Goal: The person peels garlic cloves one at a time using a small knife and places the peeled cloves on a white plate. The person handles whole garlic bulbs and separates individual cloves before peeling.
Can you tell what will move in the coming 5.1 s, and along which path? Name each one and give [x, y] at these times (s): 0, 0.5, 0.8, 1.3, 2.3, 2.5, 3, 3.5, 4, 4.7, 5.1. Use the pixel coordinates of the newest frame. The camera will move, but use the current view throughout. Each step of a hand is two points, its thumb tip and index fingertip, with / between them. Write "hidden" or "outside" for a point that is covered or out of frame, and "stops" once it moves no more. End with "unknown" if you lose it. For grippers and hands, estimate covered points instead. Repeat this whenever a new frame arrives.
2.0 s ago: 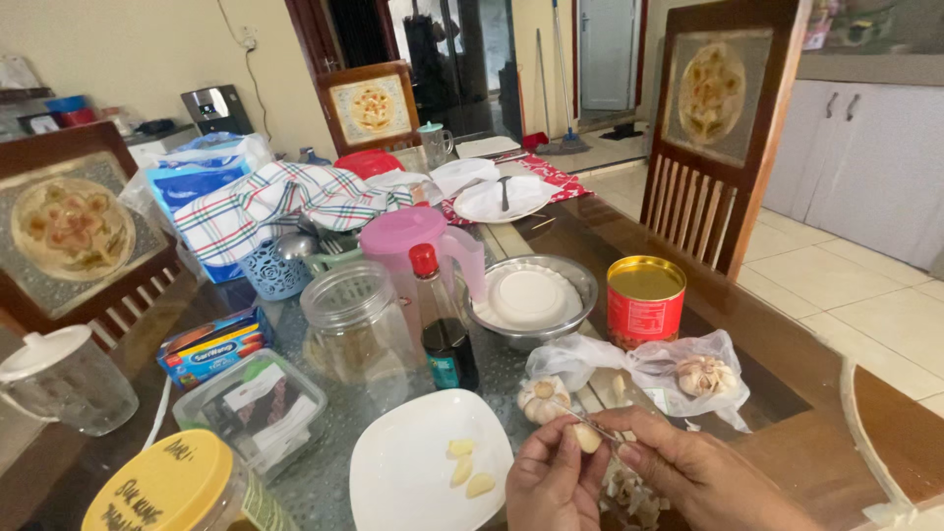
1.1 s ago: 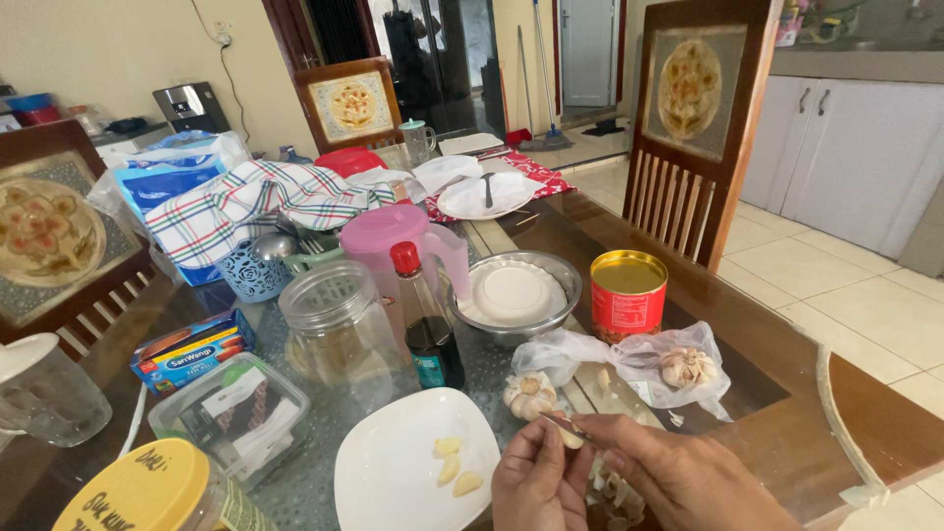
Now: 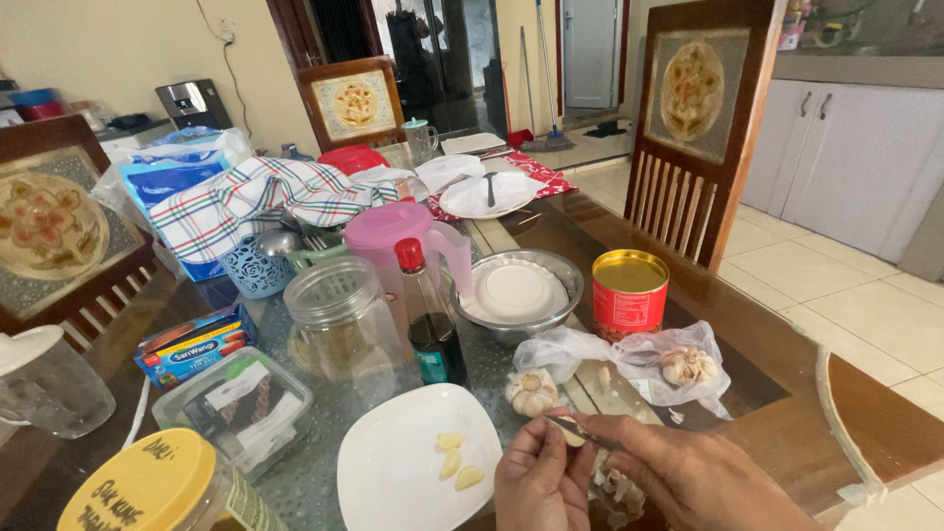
small knife: [578, 429] [590, 427] [595, 419] [580, 435] [594, 429] [593, 416] [594, 413] [599, 430] [589, 436] [579, 435] [576, 424]
right hand: [614, 467]/[581, 415] [618, 456]/[582, 422] [625, 449]/[596, 418] [614, 466]/[580, 406] [608, 443]/[578, 416] [625, 442]/[593, 426] [622, 431]/[594, 412] [626, 450]/[591, 416] [617, 469]/[602, 420] [605, 468]/[587, 415] [609, 466]/[589, 413]

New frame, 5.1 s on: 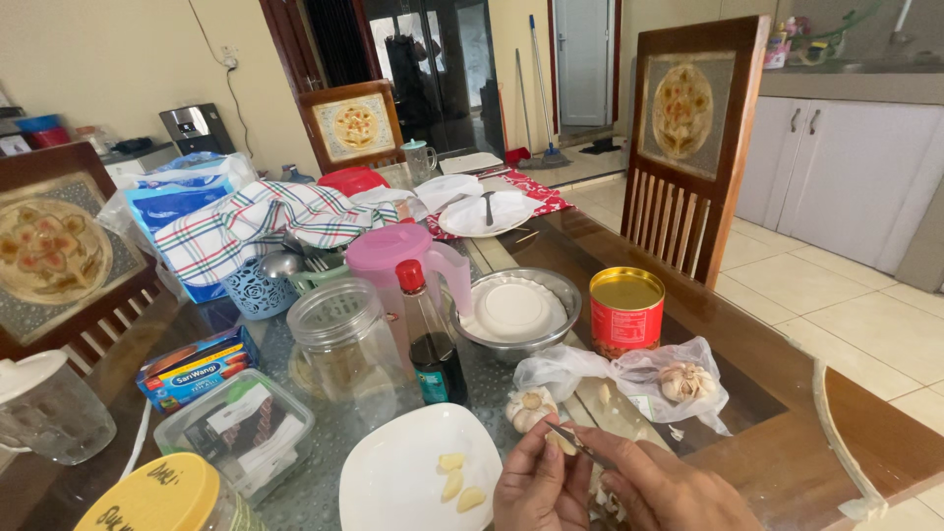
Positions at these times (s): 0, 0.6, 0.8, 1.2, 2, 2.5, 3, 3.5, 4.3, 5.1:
small knife: [577, 441] [608, 449] [589, 453] [583, 452] [613, 446] [621, 432] [588, 448] [622, 447] [596, 450] [600, 456]
plump pale garlic clove: [563, 440] [569, 442] [570, 439] [567, 437] [575, 447] [577, 448] [578, 447] [585, 451] [597, 460] [594, 454]
left hand: [551, 448]/[552, 424] [556, 447]/[560, 423] [556, 447]/[560, 425] [553, 448]/[557, 429] [558, 450]/[565, 429] [560, 449]/[567, 429] [561, 447]/[567, 427] [571, 452]/[577, 428] [583, 455]/[588, 437] [583, 455]/[585, 438]
right hand: [610, 483]/[589, 430] [627, 479]/[608, 430] [618, 484]/[597, 423] [613, 485]/[596, 422] [633, 468]/[601, 433] [641, 460]/[617, 421] [620, 484]/[603, 434] [642, 468]/[610, 437] [625, 486]/[606, 426] [625, 488]/[602, 436]

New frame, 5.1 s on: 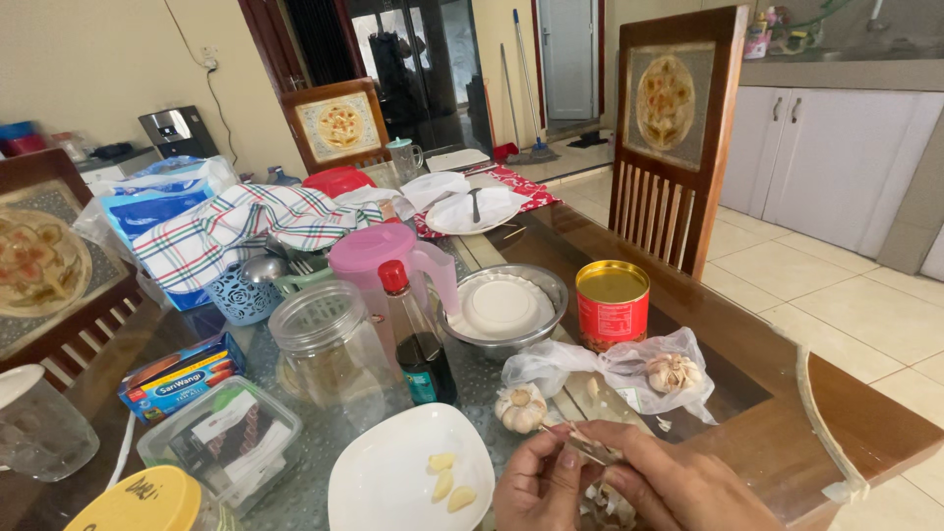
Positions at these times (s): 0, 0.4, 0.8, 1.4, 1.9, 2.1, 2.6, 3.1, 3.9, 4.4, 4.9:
small knife: [584, 448] [608, 433] [586, 451] [593, 446] [598, 435] [602, 427] [615, 417] [578, 451] [598, 432] [635, 413] [594, 424]
plump pale garlic clove: [580, 447] [575, 445] [577, 444] [568, 447] [569, 449] [571, 451] [559, 443] [556, 438] [563, 445] [481, 459] [400, 472]
left hand: [569, 448]/[571, 431] [570, 448]/[570, 429] [570, 455]/[565, 429] [562, 456]/[545, 422] [549, 450]/[553, 428] [553, 449]/[559, 428] [538, 445]/[547, 426] [545, 448]/[545, 427] [549, 449]/[552, 426] [426, 460]/[430, 435] [494, 472]/[493, 435]
right hand: [610, 479]/[586, 428] [631, 456]/[603, 425] [619, 484]/[595, 423] [625, 469]/[595, 454] [632, 466]/[605, 452] [639, 457]/[614, 444] [645, 444]/[620, 421] [622, 487]/[600, 426] [627, 464]/[601, 429] [658, 433]/[647, 417] [626, 448]/[620, 440]

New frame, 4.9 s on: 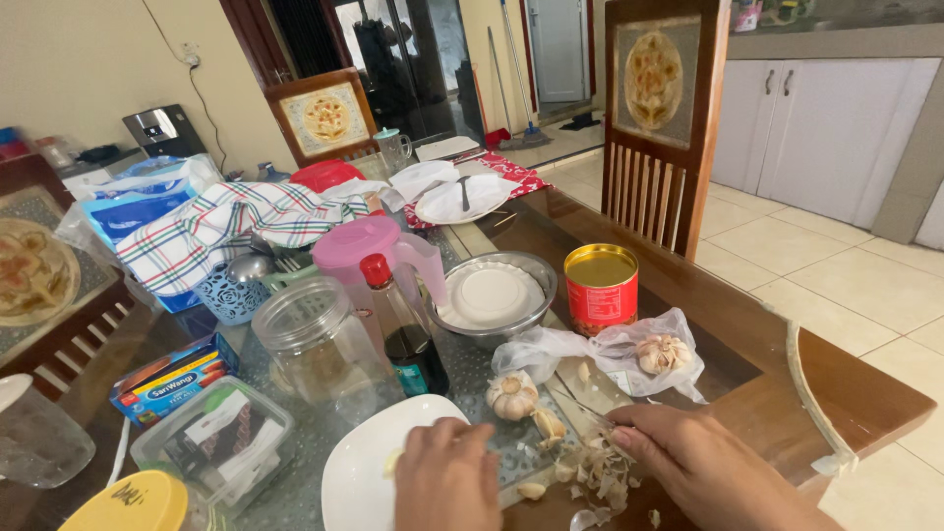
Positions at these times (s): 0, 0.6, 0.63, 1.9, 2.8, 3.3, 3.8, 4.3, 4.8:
small knife: [587, 412] [589, 421] [589, 421] [555, 423] [569, 416] [597, 395] [567, 451] [568, 448] [565, 423]
slender garlic clove: [549, 441] [557, 431] [553, 418] hidden [583, 443] [575, 439] [554, 428] [556, 428] [565, 435]
left hand: [490, 463]/[488, 426] [546, 442]/[551, 409] [552, 436]/[556, 408] [561, 434]/[564, 436] [553, 430]/[567, 424] [567, 436]/[574, 418] [543, 436]/[547, 411] [546, 440]/[547, 413] [549, 439]/[552, 418]
right hand: [619, 435]/[614, 427] [612, 441]/[600, 410] [613, 438]/[601, 407] [588, 451]/[588, 417] [600, 437]/[588, 434] [623, 417]/[611, 402] [597, 475]/[589, 404] [594, 475]/[580, 419] [609, 462]/[589, 414]

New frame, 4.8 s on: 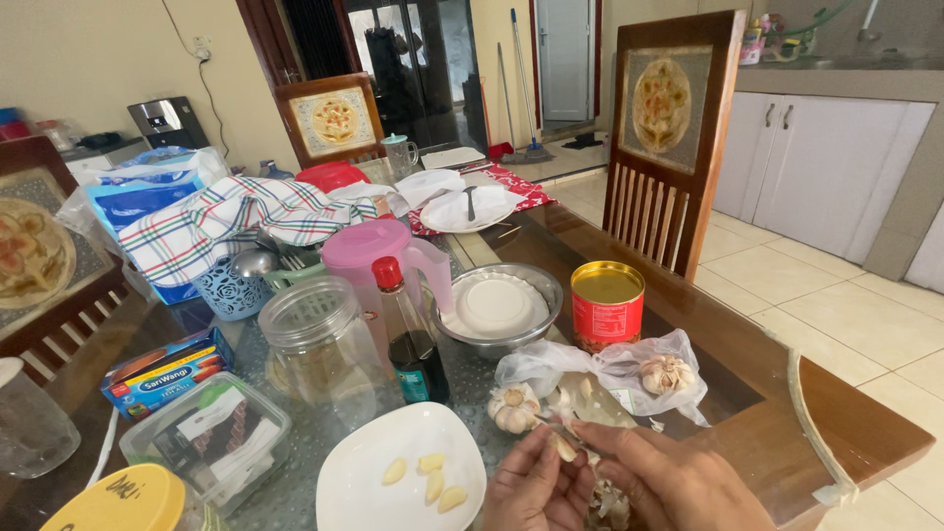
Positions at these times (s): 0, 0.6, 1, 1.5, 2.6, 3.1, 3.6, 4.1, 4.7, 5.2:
small knife: [566, 434] [567, 462] [565, 459] [556, 454] [562, 471] [550, 459] [597, 448] [589, 446] [570, 471] [579, 444]
slender garlic clove: [562, 447] [556, 441] [555, 441] [555, 436] [559, 447] [558, 447] [575, 462] [567, 455] [561, 449] [570, 457]
left hand: [546, 450]/[550, 429] [544, 452]/[548, 420] [545, 453]/[547, 421] [546, 446]/[552, 428] [544, 446]/[557, 429] [553, 455]/[562, 434] [561, 450]/[579, 443] [554, 448]/[564, 431] [547, 448]/[555, 427] [553, 446]/[565, 436]
right hand: [608, 475]/[591, 426] [593, 490]/[583, 430] [594, 487]/[585, 429] [590, 488]/[576, 436] [602, 498]/[585, 436] [597, 495]/[579, 448] [625, 471]/[594, 441] [623, 478]/[601, 428] [604, 505]/[585, 437] [615, 482]/[585, 434]

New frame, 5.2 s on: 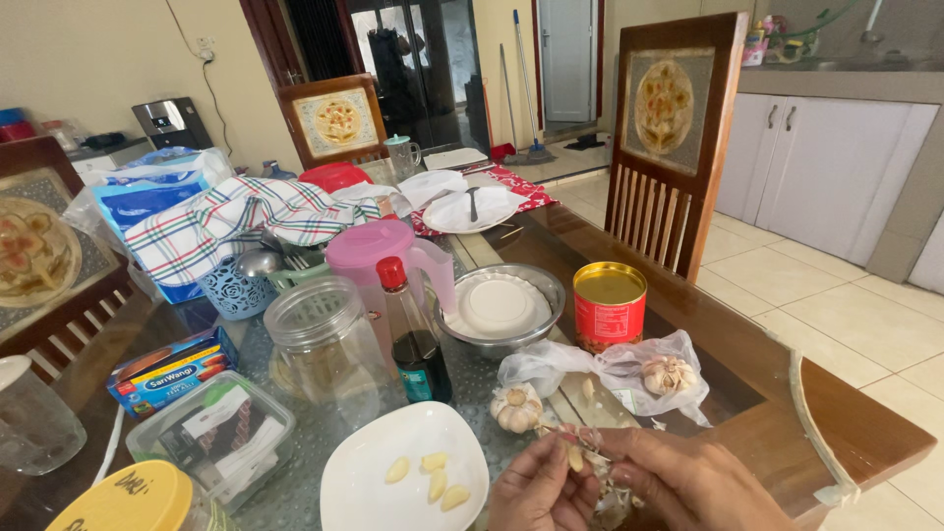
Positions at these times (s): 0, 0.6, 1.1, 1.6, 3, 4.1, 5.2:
small knife: [583, 444] [596, 445] [572, 448] [584, 469] [576, 448] [549, 453] [575, 418]
slender garlic clove: [574, 457] [574, 458] [578, 464] [573, 451] [580, 441] [558, 444] [565, 444]
left hand: [557, 446]/[568, 436] [557, 449]/[571, 431] [560, 452]/[569, 436] [557, 446]/[562, 431] [567, 454]/[575, 431] [546, 442]/[561, 442] [552, 447]/[537, 414]
right hand: [619, 482]/[589, 434] [626, 478]/[600, 429] [612, 489]/[590, 441] [615, 497]/[594, 432] [609, 482]/[591, 427] [597, 489]/[576, 432] [607, 438]/[595, 438]

